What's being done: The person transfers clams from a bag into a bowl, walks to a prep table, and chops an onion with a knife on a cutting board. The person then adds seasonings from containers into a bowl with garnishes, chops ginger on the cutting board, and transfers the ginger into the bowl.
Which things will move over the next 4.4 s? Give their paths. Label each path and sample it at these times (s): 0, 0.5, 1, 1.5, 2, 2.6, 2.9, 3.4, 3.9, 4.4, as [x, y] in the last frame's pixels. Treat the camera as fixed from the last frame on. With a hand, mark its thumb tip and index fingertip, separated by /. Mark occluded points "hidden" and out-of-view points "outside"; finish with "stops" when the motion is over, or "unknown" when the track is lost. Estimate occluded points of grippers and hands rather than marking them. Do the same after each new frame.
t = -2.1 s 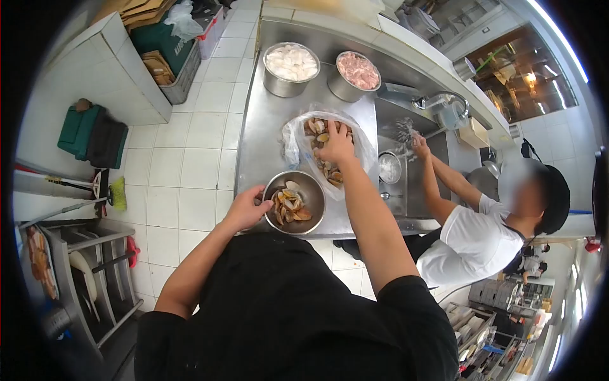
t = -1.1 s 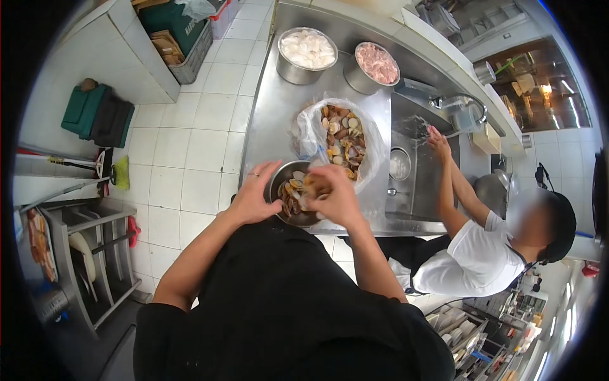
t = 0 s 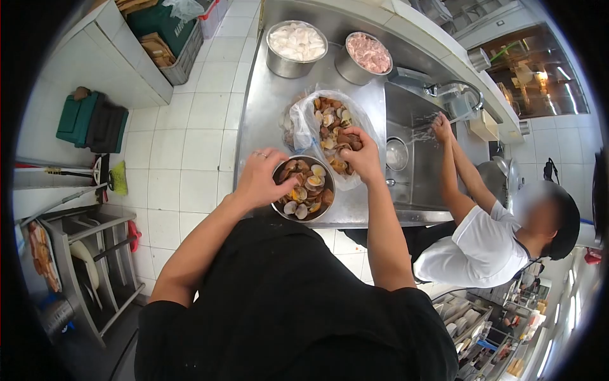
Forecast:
handful of clams: [349, 143] [331, 122] [322, 130] [316, 178] [331, 164] [345, 149] [299, 193] [326, 173] [346, 159] [341, 169]
left hand: [292, 181]/[287, 155] [310, 215]/[318, 173] [308, 212]/[314, 169] [314, 207]/[307, 154] [309, 214]/[314, 169] [301, 209]/[287, 154] [305, 222]/[306, 167] [306, 216]/[313, 181] [308, 215]/[305, 176] [315, 222]/[299, 174]
right hand: [341, 153]/[344, 133] [326, 135]/[332, 111] [317, 139]/[322, 123] [317, 178]/[317, 168] [324, 160]/[315, 135] [333, 157]/[334, 145] [297, 199]/[297, 174] [345, 165]/[348, 153] [348, 164]/[347, 153] [330, 180]/[338, 157]

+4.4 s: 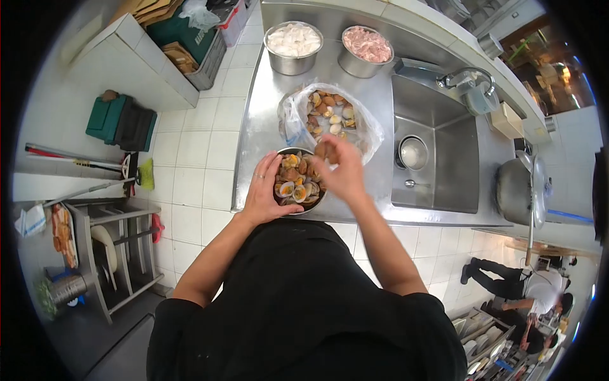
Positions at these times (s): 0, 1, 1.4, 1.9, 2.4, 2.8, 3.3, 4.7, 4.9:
steel bowl of clams: [295, 181] [288, 184] [297, 182] [310, 214] [405, 308] [416, 352] [419, 379] outside outside
left hand: [300, 207]/[281, 157] [283, 208]/[276, 169] [268, 198]/[269, 182] [283, 224]/[294, 211] [396, 308]/[405, 299] [396, 289]/[406, 278] [438, 296]/[441, 287] [466, 342]/[467, 336] [470, 336]/[471, 330]
right hand: [315, 164]/[323, 140] [309, 160]/[312, 155] [334, 185]/[335, 176] [339, 261]/[338, 255] [408, 331]/[408, 334] [409, 365]/[407, 367] outside outside outside

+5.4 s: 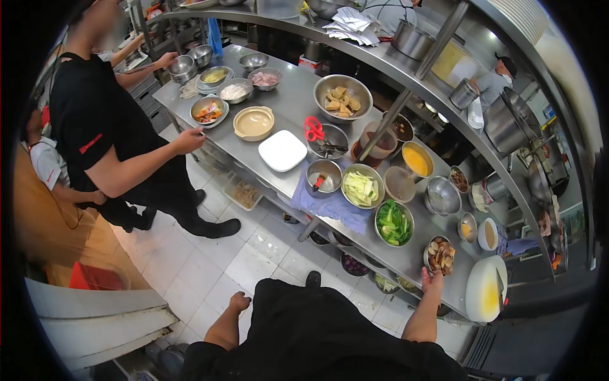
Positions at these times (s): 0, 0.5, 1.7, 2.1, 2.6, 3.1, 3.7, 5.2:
steel bowl of clams: [440, 256] [442, 259] [167, 127] [183, 105] [192, 98] stops
medium steel bowl: [200, 55] [200, 55] [200, 55] [200, 55] [200, 55] [200, 54] [201, 53] [242, 107]
large steel mixing bowl: [343, 98] [343, 98] [343, 98] [343, 98] [343, 98] [343, 98] [343, 98] [316, 80]
fried tofu pieces: [342, 101] [342, 101] [342, 101] [342, 101] [342, 101] [342, 101] [342, 101] [319, 82]
left hand: [251, 298]/[243, 294] [254, 281]/[247, 276] [155, 141]/[157, 141] [172, 113]/[174, 114] [185, 62]/[183, 64] [199, 56]/[199, 59] [198, 58]/[199, 58] [237, 101]/[243, 91]
right hand: [436, 267]/[432, 263] [441, 274]/[439, 270] [211, 130]/[214, 131] [243, 128]/[244, 131] [236, 123]/[238, 128] [245, 128]/[246, 132] [275, 98]/[276, 101] [318, 95]/[324, 96]

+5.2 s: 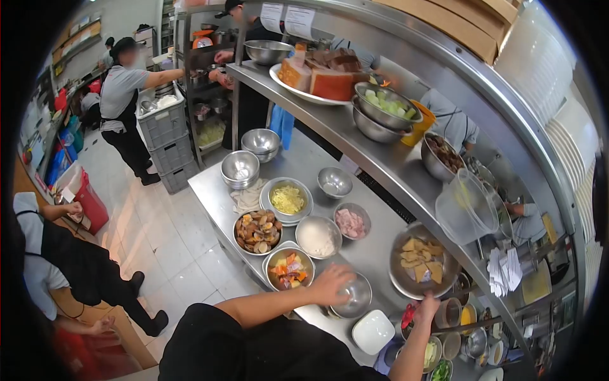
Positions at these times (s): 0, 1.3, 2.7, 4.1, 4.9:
medium steel bowl: [348, 294] [350, 294] [350, 294] [308, 201] [280, 179]
fried tofu pieces: [422, 260] [349, 294] [349, 294] [305, 200] [279, 179]
beige clay pot: [333, 303] [333, 303] [333, 303] [300, 203] [276, 184]
steel bowl of yellow shredded vegetables: [286, 199] [286, 199] [304, 154] hidden hidden
round white plate: [286, 202] [286, 202] [300, 156] stops
off-white cloth: [247, 197] [247, 197] [247, 197] [264, 185] [233, 194]
left hand: [350, 295]/[356, 279] [261, 201]/[255, 201] [291, 156]/[288, 152] [265, 192]/[267, 187] [224, 203]/[224, 192]
right hand: [426, 290]/[428, 286] [373, 301]/[376, 305] [337, 313]/[332, 312] [307, 219]/[306, 217] [306, 221]/[313, 215]

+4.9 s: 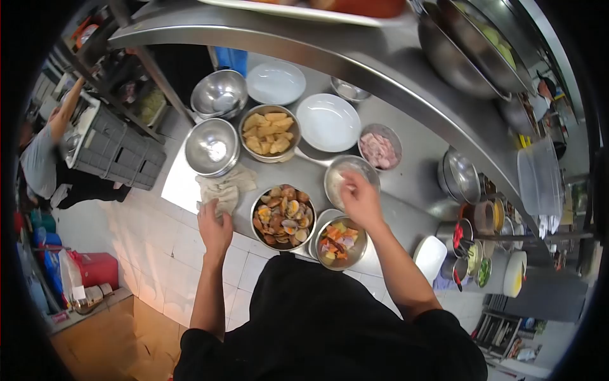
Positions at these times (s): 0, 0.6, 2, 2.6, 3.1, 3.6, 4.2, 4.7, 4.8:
steel bowl of clams: [283, 217] [288, 205] [299, 193] stops
steel bowl of colorful vegetables on a dish: [340, 243] [353, 245] [393, 240] stops
off-white cloth: [226, 189] [235, 205] stops
small steel bowl: [212, 146] [212, 146] [212, 146] [212, 146] [212, 146] [212, 146] [365, 299] [314, 278] [320, 278]
left hand: [223, 210]/[215, 198] [267, 222]/[266, 218] unknown
right hand: [342, 188]/[345, 173] [368, 251]/[366, 245] unknown

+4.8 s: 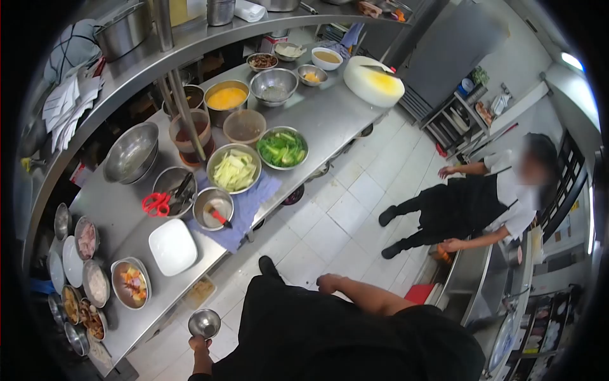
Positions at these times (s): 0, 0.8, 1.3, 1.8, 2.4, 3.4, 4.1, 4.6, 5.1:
small steel bowl: [204, 324] [288, 297] [314, 255] [323, 258] [323, 248] [317, 224] [361, 167] [376, 112] [367, 87]
chopped green garnish: hidden hidden hidden hidden hidden hidden [364, 176] [389, 112] [370, 91]
left hand: [201, 332]/[202, 330] [295, 312]/[295, 312] [319, 277]/[318, 278] [327, 276]/[328, 278] [324, 264]/[328, 267] [314, 240]/[316, 244] [347, 176]/[344, 181] [368, 116]/[367, 118] [363, 89]/[356, 90]
right hand: [319, 291]/[319, 286] [316, 195]/[318, 194] [321, 181]/[319, 180] [299, 176]/[297, 172] [280, 177]/[279, 176] [300, 167]/[297, 169] [365, 171]/[359, 170] [396, 110]/[393, 105] [390, 87]/[387, 80]

